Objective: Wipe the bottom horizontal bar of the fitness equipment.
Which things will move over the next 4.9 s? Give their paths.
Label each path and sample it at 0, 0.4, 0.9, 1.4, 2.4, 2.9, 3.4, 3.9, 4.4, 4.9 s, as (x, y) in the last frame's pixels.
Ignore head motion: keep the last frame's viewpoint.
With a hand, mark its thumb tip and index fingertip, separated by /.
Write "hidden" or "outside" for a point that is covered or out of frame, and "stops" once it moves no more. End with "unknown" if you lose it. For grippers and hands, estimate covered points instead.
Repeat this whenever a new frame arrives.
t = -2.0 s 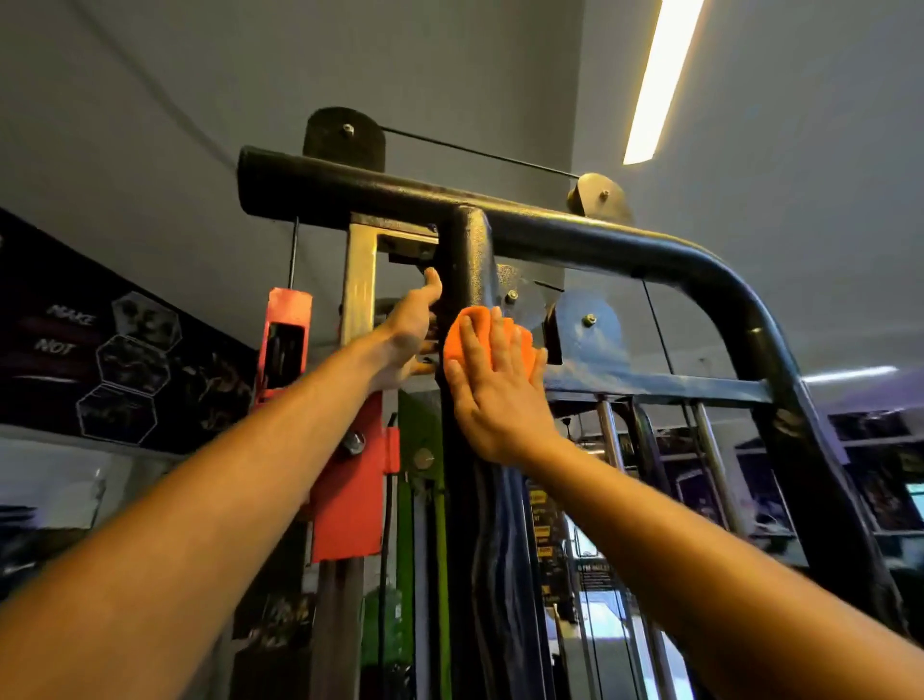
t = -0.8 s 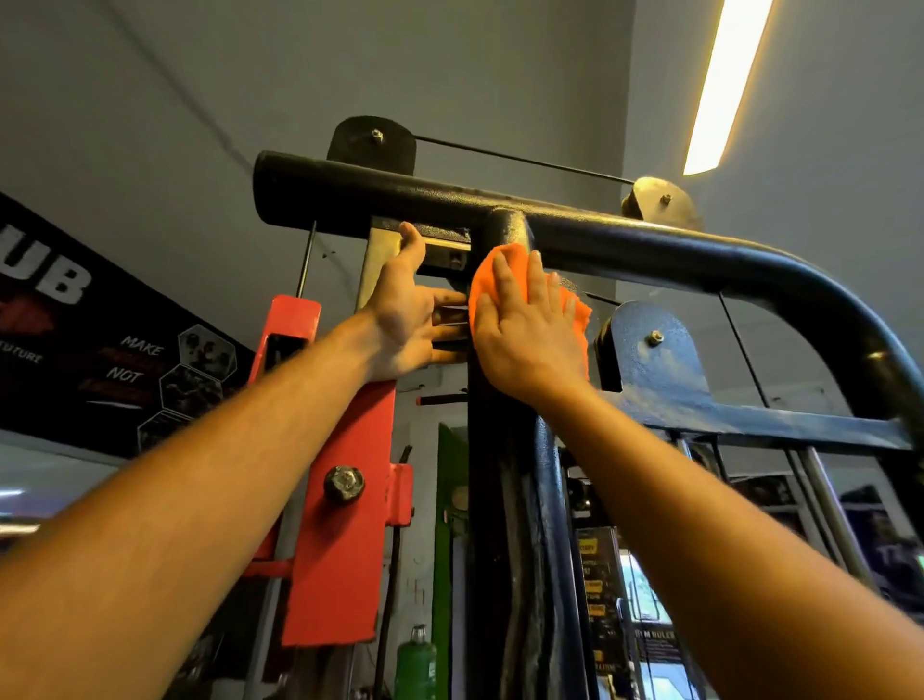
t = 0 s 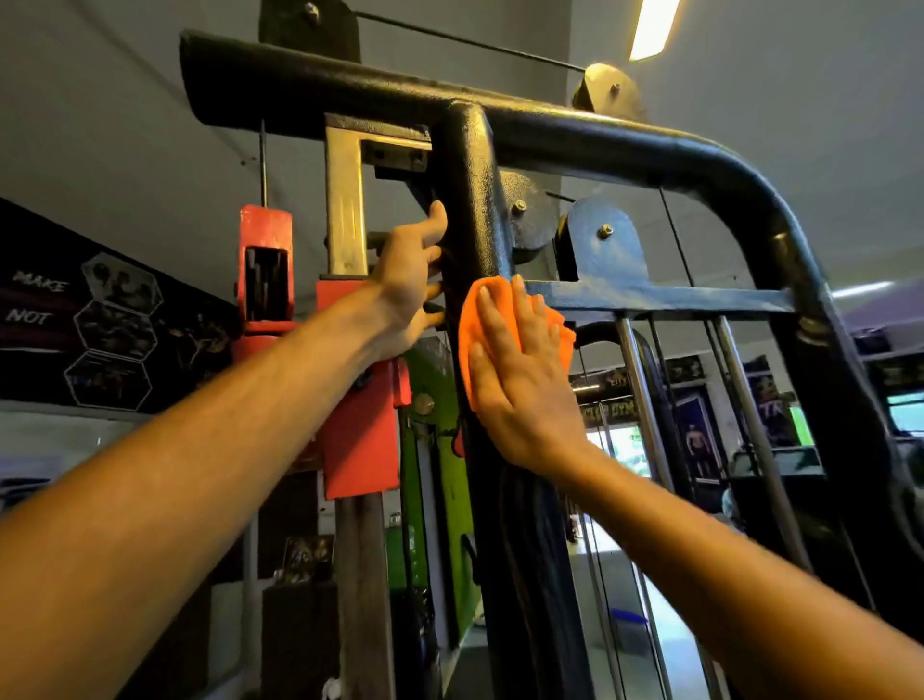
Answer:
orange cleaning cloth: (510, 332) (512, 377) (523, 411) (536, 462) (520, 503) (518, 508) (523, 541) (531, 580) (547, 685) outside
left hand: (446, 206)/(470, 246) (447, 224)/(482, 262) (458, 258)/(476, 290) (471, 312)/(498, 344) (488, 418)/(498, 426) (486, 434)/(494, 438) (481, 454)/(492, 470) (489, 481)/(495, 486) (499, 537)/(508, 533) (501, 579)/(509, 579)
right hand: (473, 343)/(487, 281) (474, 404)/(495, 331) (488, 439)/(514, 368) (500, 493)/(533, 415) (498, 529)/(534, 448) (499, 531)/(536, 452) (504, 559)/(536, 481) (510, 604)/(542, 520) outside/(556, 612) outside

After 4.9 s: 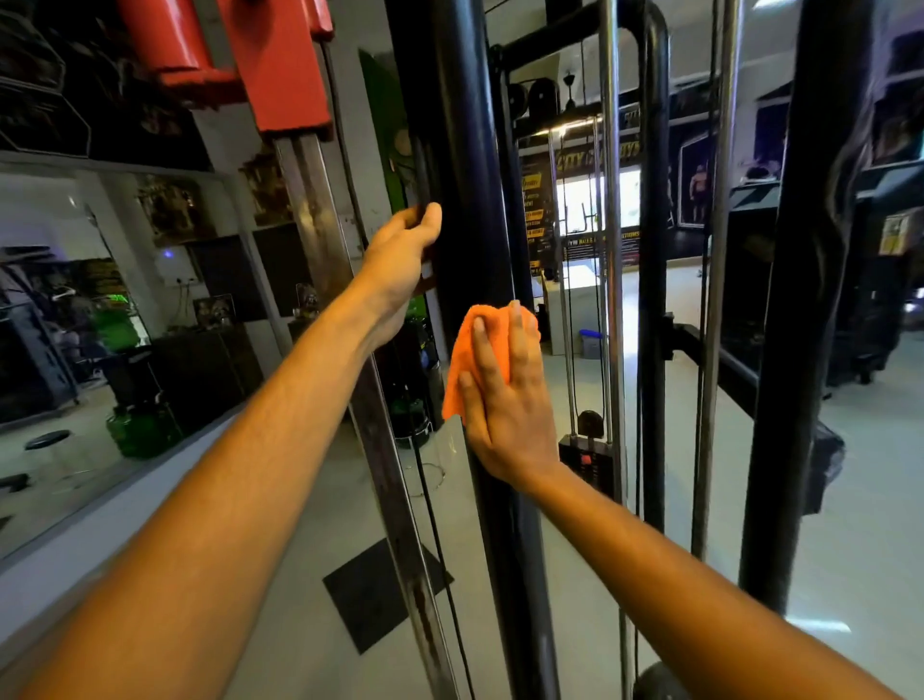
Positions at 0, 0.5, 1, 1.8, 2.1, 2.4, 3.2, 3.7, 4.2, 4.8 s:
orange cleaning cloth: (491, 354) (493, 360) (498, 384) (495, 392) (500, 423) (501, 420) (505, 467) (509, 492) (518, 522) (523, 550)
left hand: (439, 209)/(450, 218) (443, 238)/(453, 240) (446, 266)/(440, 272) (452, 313)/(451, 304) (456, 345)/(457, 334) (461, 358)/(464, 345) (471, 428)/(467, 404) (479, 479)/(477, 454) (484, 494)/(481, 471) (491, 508)/(482, 491)
right hand: (464, 375)/(488, 315) (470, 383)/(494, 325) (476, 410)/(497, 353) (478, 413)/(507, 360) (482, 447)/(518, 395) (483, 436)/(522, 386) (487, 487)/(523, 442) (493, 510)/(527, 467) (505, 539)/(539, 495) (497, 575)/(540, 529)

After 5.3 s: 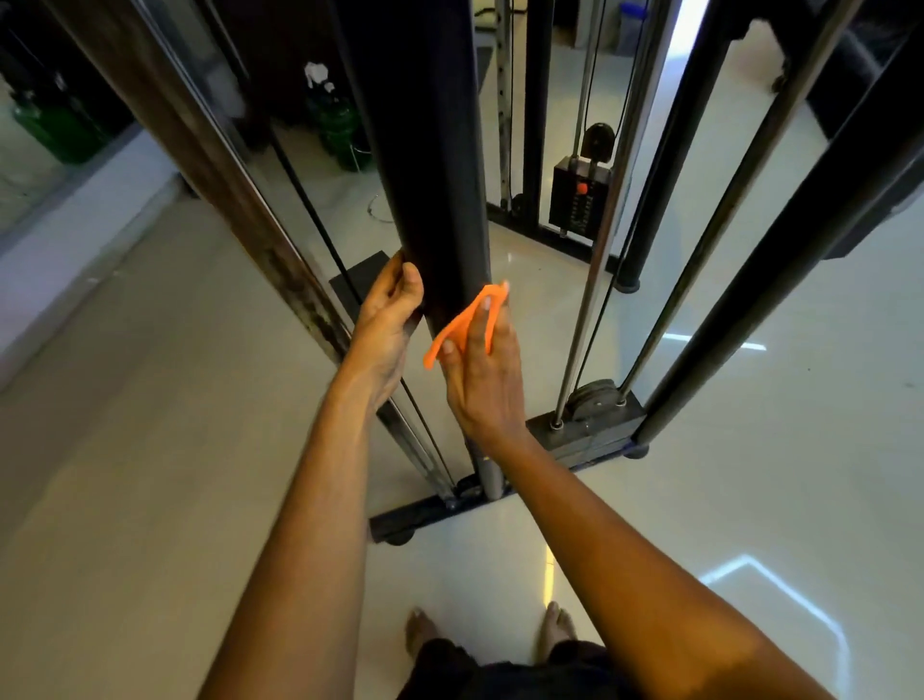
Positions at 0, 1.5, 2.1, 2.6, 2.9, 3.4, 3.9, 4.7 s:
orange cleaning cloth: (471, 320) (481, 383) (477, 395) (477, 390) (479, 413) (481, 416) (481, 425) (488, 460)
left hand: (424, 270)/(424, 254) (449, 340)/(438, 312) (448, 359)/(439, 326) (452, 368)/(448, 338) (453, 374)/(450, 346) (454, 399)/(453, 380) (454, 394)/(461, 390) (462, 416)/(459, 396)
right hand: (444, 345)/(490, 293) (460, 398)/(499, 356) (454, 403)/(491, 381) (456, 396)/(494, 378) (461, 422)/(493, 401) (464, 425)/(495, 404) (467, 434)/(496, 409) (481, 467)/(494, 445)

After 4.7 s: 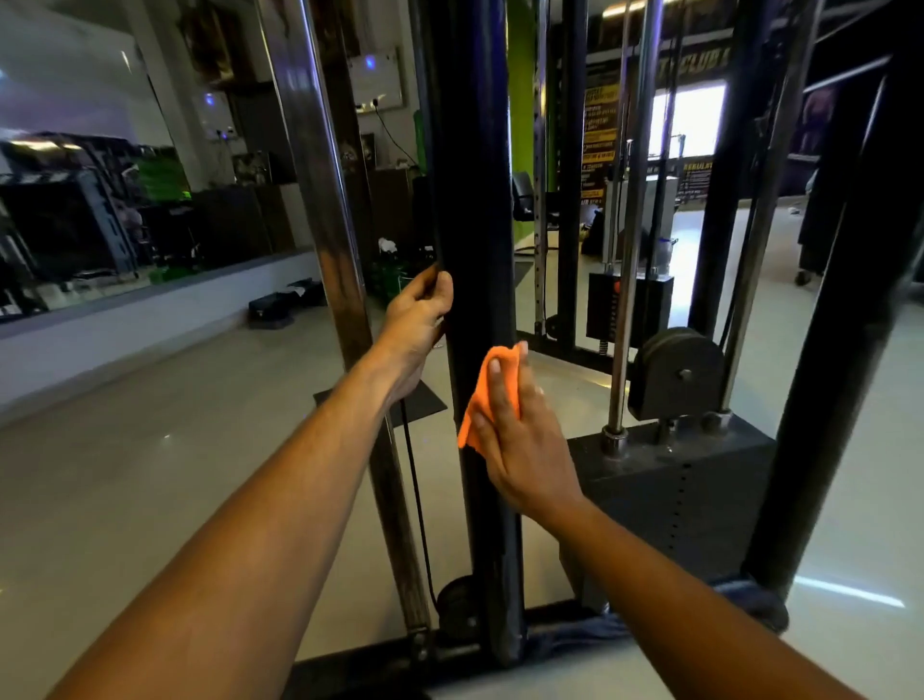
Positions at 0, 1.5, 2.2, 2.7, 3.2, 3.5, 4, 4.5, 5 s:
orange cleaning cloth: (492, 394) (497, 465) (501, 500) (498, 484) (497, 486) (502, 542) (500, 564) stops
left hand: (452, 282)/(454, 280) (465, 393)/(459, 360) (477, 440)/(470, 412) (476, 453)/(469, 425) (471, 464)/(468, 437) (472, 471)/(471, 452) (477, 519)/(476, 493) (475, 521)/(476, 500) (480, 520)/(479, 502)
right hand: (478, 416)/(504, 353) (476, 483)/(514, 439) (482, 506)/(528, 463) (479, 495)/(522, 452) (483, 500)/(520, 459) (482, 556)/(526, 513) (479, 572)/(527, 534) (481, 588)/(521, 542) (490, 584)/(525, 536)

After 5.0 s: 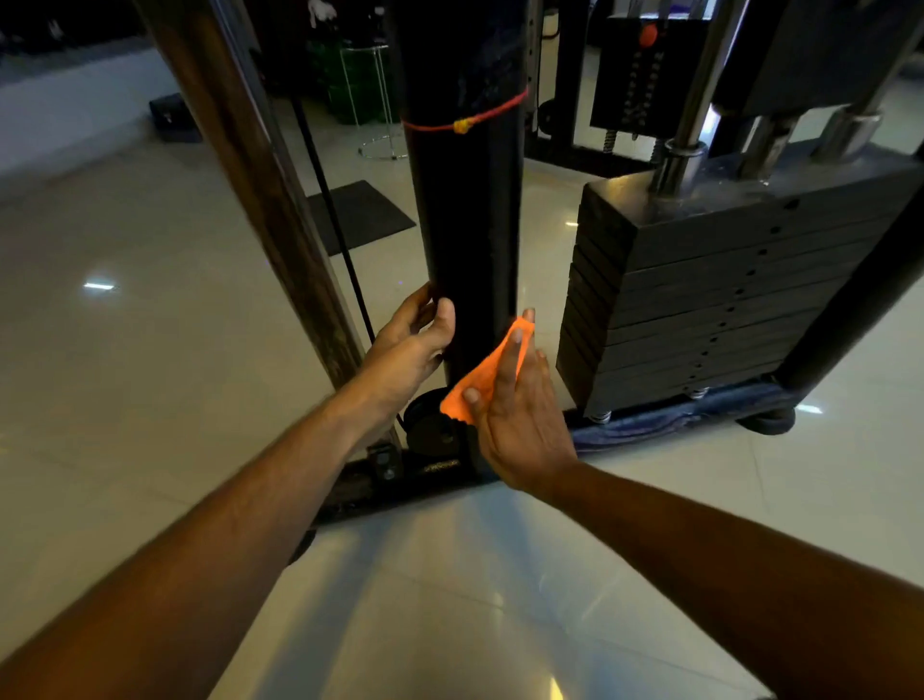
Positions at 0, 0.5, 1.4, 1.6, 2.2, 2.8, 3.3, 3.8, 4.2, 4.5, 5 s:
orange cleaning cloth: (491, 369) (487, 393) (494, 420) (495, 448) (505, 456) (501, 456) (505, 454) (519, 463) (496, 497) (450, 500) (433, 492)
left hand: (451, 304)/(450, 284) (458, 361)/(472, 361) (456, 405)/(441, 365) (457, 421)/(433, 376) (449, 477)/(428, 441) (450, 476)/(428, 441) (451, 478)/(428, 444) (461, 510)/(447, 461) (435, 523)/(427, 481) (381, 527)/(370, 489) (375, 499)/(361, 465)
right hand: (467, 392)/(519, 326) (467, 407)/(518, 350) (477, 429)/(523, 391) (478, 464)/(513, 422) (482, 481)/(508, 443) (482, 465)/(519, 430) (486, 463)/(520, 427) (511, 469)/(517, 431) (490, 505)/(485, 461) (444, 524)/(438, 474) (415, 521)/(414, 478)

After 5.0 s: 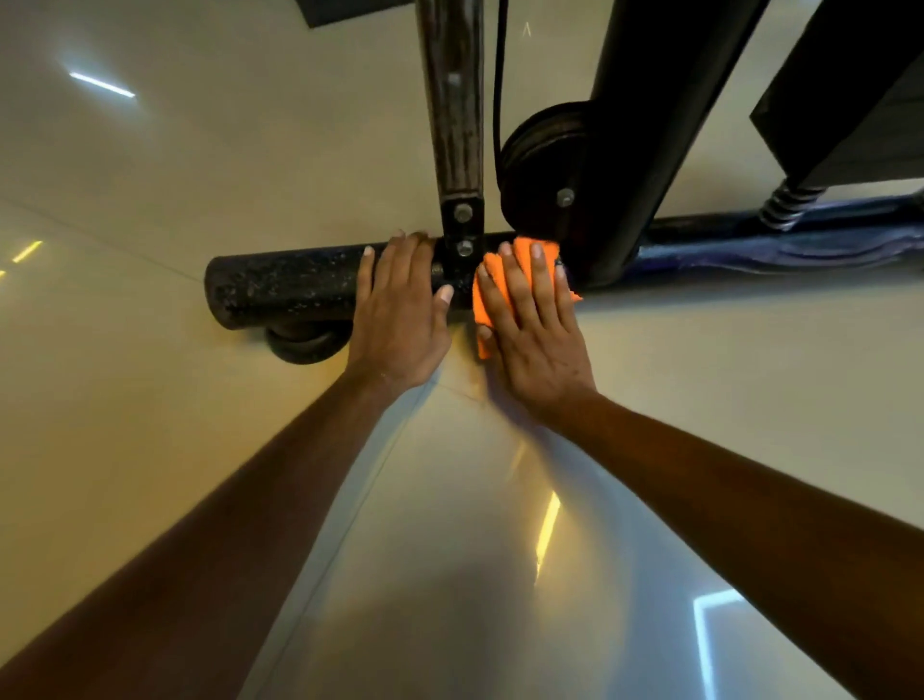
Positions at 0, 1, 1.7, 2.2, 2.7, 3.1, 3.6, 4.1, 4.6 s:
orange cleaning cloth: (521, 287) (521, 269) (487, 317) (391, 267) (373, 260) (306, 267) (257, 269) (239, 276) (265, 274)
left hand: (441, 285)/(425, 238) (431, 280)/(425, 236) (381, 305)/(368, 264) (302, 308)/(283, 260) (198, 272)/(230, 281) (120, 266)/(235, 288) (118, 260)/(232, 288) (128, 274)/(226, 291) (175, 273)/(227, 272)
right hand: (490, 323)/(498, 264) (491, 289)/(504, 240) (470, 347)/(463, 294) (367, 301)/(367, 248) (349, 291)/(341, 240) (297, 306)/(274, 247) (256, 312)/(227, 247) (240, 319)/(202, 257) (242, 314)/(213, 252)

